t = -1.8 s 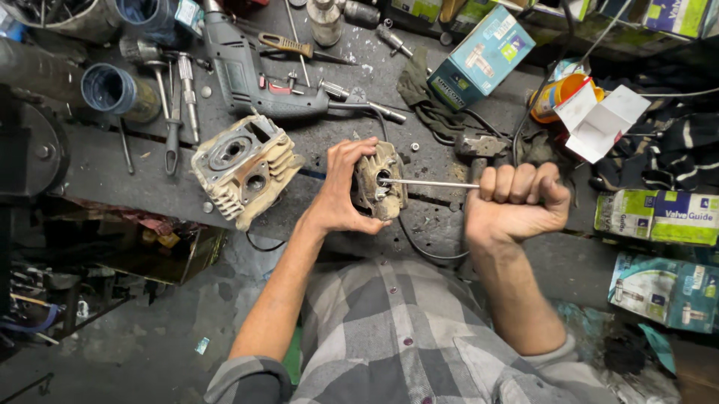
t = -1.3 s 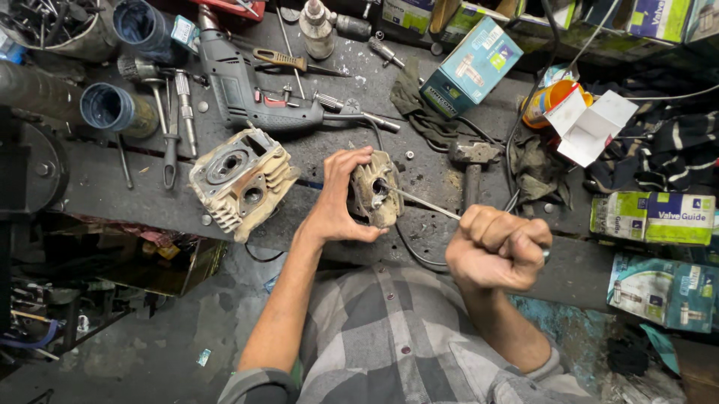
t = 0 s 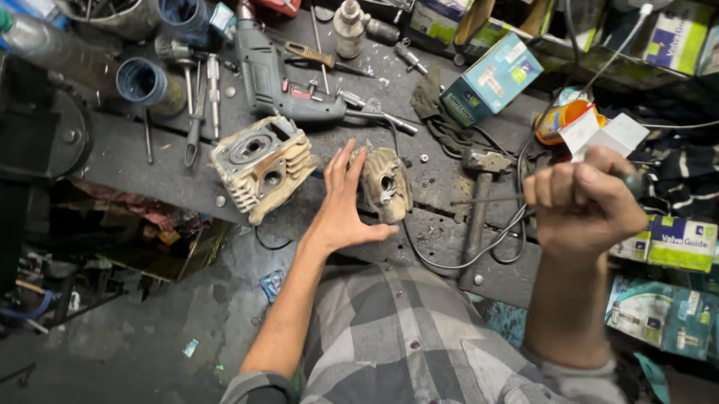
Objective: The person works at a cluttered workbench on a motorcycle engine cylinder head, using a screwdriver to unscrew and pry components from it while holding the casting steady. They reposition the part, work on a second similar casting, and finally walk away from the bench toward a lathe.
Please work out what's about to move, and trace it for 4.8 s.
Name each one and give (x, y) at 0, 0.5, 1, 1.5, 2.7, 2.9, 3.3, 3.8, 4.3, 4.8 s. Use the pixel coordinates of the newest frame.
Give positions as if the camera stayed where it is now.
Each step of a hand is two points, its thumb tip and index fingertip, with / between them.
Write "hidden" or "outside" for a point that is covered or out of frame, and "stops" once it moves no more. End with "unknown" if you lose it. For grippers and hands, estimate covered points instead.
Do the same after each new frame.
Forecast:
small grimy cylinder head: (385, 185) (381, 185) (364, 217) (371, 205) stops
long green-handled screwdriver: (524, 196) (532, 223) (543, 229) (527, 222) (451, 225) (522, 230) (475, 208) (444, 210) (482, 210) (535, 216)
left hand: (391, 233)/(363, 151) (386, 230)/(356, 145) (319, 202)/(375, 204) (385, 251)/(340, 179) (393, 246)/(343, 183) (394, 244)/(341, 185) (393, 242)/(338, 186) (395, 245)/(340, 185) stops
right hand: (587, 173)/(585, 199) (614, 204)/(595, 230) (628, 216)/(605, 239) (647, 257)/(606, 234) (598, 256)/(535, 252) (681, 275)/(591, 250) (549, 210)/(539, 192) (588, 237)/(528, 223) (587, 234)/(539, 226) (683, 259)/(607, 238)

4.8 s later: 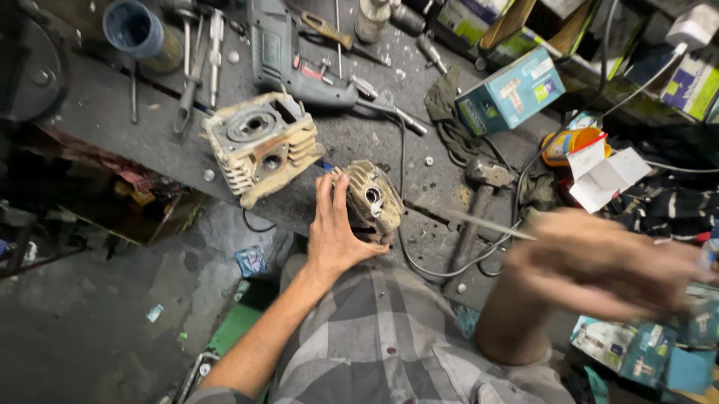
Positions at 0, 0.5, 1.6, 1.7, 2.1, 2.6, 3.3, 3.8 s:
small grimy cylinder head: (372, 200) (371, 200) (372, 175) (371, 173) (375, 175) (380, 176) stops
long green-handled screwdriver: (530, 237) (428, 213) (488, 202) (489, 203) (459, 199) (475, 199) (487, 208) (438, 229)
left hand: (386, 246)/(341, 178) (382, 242)/(340, 173) (386, 217)/(339, 146) (385, 218)/(338, 146) (386, 219)/(344, 147) (387, 223)/(350, 147) (388, 225)/(352, 147) (392, 218)/(351, 139)
right hand: (665, 302)/(598, 270) (569, 244)/(522, 243) (639, 244)/(581, 236) (620, 231)/(560, 228) (600, 243)/(546, 223) (585, 233)/(532, 202) (597, 278)/(536, 257) (486, 296)/(478, 278)

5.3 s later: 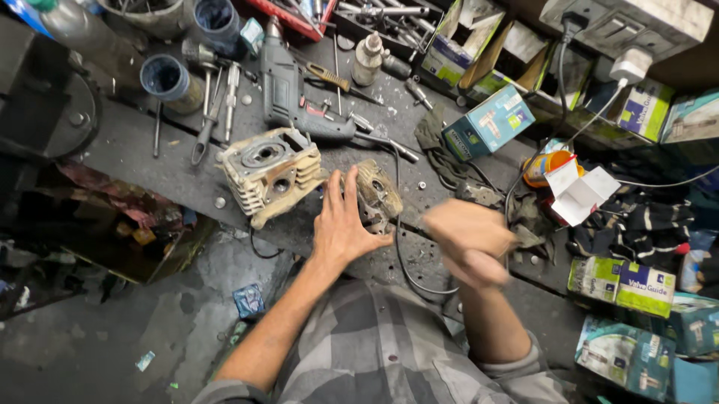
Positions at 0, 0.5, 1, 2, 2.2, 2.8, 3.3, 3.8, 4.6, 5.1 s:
small grimy cylinder head: (376, 196) (376, 196) (375, 196) (374, 197) (365, 217) (372, 223) (380, 219) (384, 221) (389, 223) (377, 215)
long green-handled screwdriver: (434, 224) (447, 225) (463, 235) (478, 215) (498, 235) (444, 257) (482, 272) (431, 239) (492, 246) (481, 261)
left hand: (390, 241)/(350, 167) (388, 241)/(350, 165) (387, 243)/(349, 166) (385, 241)/(347, 169) (380, 253)/(336, 183) (383, 260)/(350, 198) (391, 258)/(358, 193) (393, 261)/(364, 196) (395, 265)/(369, 197) (388, 253)/(355, 190)
right hand: (485, 267)/(479, 263) (501, 284)/(490, 275) (500, 294)/(486, 284) (543, 245)/(517, 243) (594, 293)/(560, 272) (553, 348)/(509, 315) (566, 357)/(528, 319) (546, 337)/(489, 296) (602, 317)/(540, 303) (629, 366)/(549, 320)

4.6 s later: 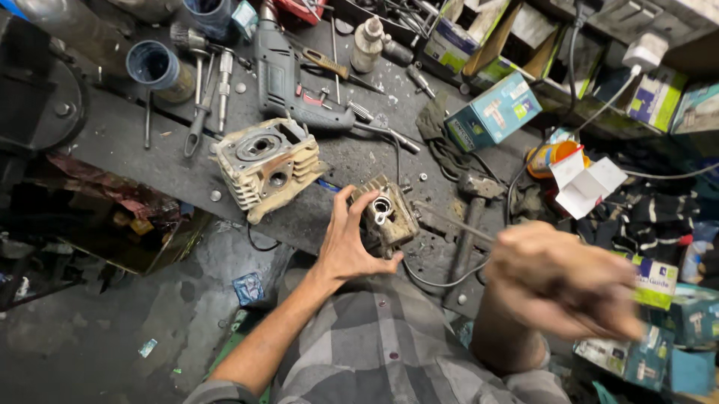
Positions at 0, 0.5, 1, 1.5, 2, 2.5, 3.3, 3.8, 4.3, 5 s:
small grimy cylinder head: (389, 215) (377, 208) (375, 206) (375, 203) (379, 202) (377, 201) (379, 202) (379, 201) (379, 203) (370, 199)
long green-handled screwdriver: (494, 240) (484, 257) (463, 233) (461, 240) (441, 223) (484, 241) (450, 227) (441, 210) (478, 224) (487, 232)
left hand: (395, 257)/(369, 189) (388, 246)/(354, 182) (386, 242)/(351, 178) (386, 240)/(351, 177) (390, 239)/(355, 175) (388, 239)/(354, 176) (390, 238)/(358, 174) (390, 240)/(360, 174) (389, 240)/(358, 176) (380, 232)/(349, 171)
right hand: (606, 315)/(542, 299) (634, 367)/(552, 318) (563, 322)/(512, 299) (584, 337)/(524, 298) (545, 319)/(497, 289) (585, 328)/(518, 290) (539, 287)/(493, 267) (556, 283)/(497, 260) (575, 289)/(515, 269) (592, 311)/(527, 279)

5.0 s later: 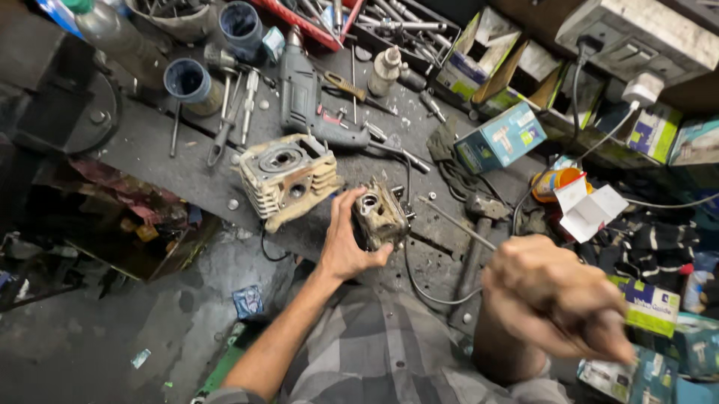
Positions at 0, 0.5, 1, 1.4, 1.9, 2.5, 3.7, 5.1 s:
small grimy cylinder head: (380, 215) (385, 218) (394, 230) (400, 227) (403, 228) (403, 225) (368, 231) (381, 241)
long green-handled screwdriver: (495, 249) (461, 246) (428, 224) (458, 239) (484, 239) (465, 250) (483, 264) (460, 268)
left hand: (388, 248)/(361, 187) (394, 254)/(366, 190) (397, 270)/(378, 202) (403, 269)/(382, 201) (408, 267)/(387, 198) (409, 268)/(385, 199) (373, 270)/(350, 207) (381, 286)/(366, 218)
right hand: (598, 328)/(534, 296) (513, 284)/(486, 272) (481, 250)/(470, 250) (536, 292)/(506, 287) (595, 325)/(526, 291) (609, 330)/(546, 304) (629, 317)/(544, 303) (653, 306)/(569, 305)

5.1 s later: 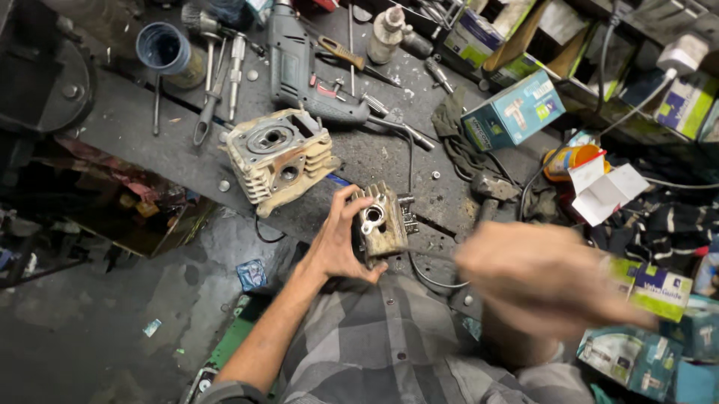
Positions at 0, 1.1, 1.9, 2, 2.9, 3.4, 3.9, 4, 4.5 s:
small grimy cylinder head: (381, 222) (410, 233) (417, 223) (416, 223) (390, 221) (391, 221) (393, 218) (393, 218) (393, 212)
long green-handled screwdriver: (463, 258) (479, 285) (538, 279) (551, 287) (526, 245) (503, 228) (461, 235) (443, 209) (446, 244)
left hand: (381, 267)/(366, 199) (395, 282)/(417, 217) (406, 270)/(427, 198) (408, 271)/(423, 194) (394, 255)/(392, 178) (396, 256)/(387, 179) (397, 254)/(389, 179) (397, 253)/(388, 177) (400, 245)/(383, 165)
right hand: (676, 308)/(580, 300) (697, 369)/(604, 339) (701, 399)/(600, 337) outside/(617, 342) (696, 323)/(606, 296) (669, 282)/(565, 260) (525, 247)/(501, 248) (504, 253)/(486, 253) (507, 283)/(489, 272)

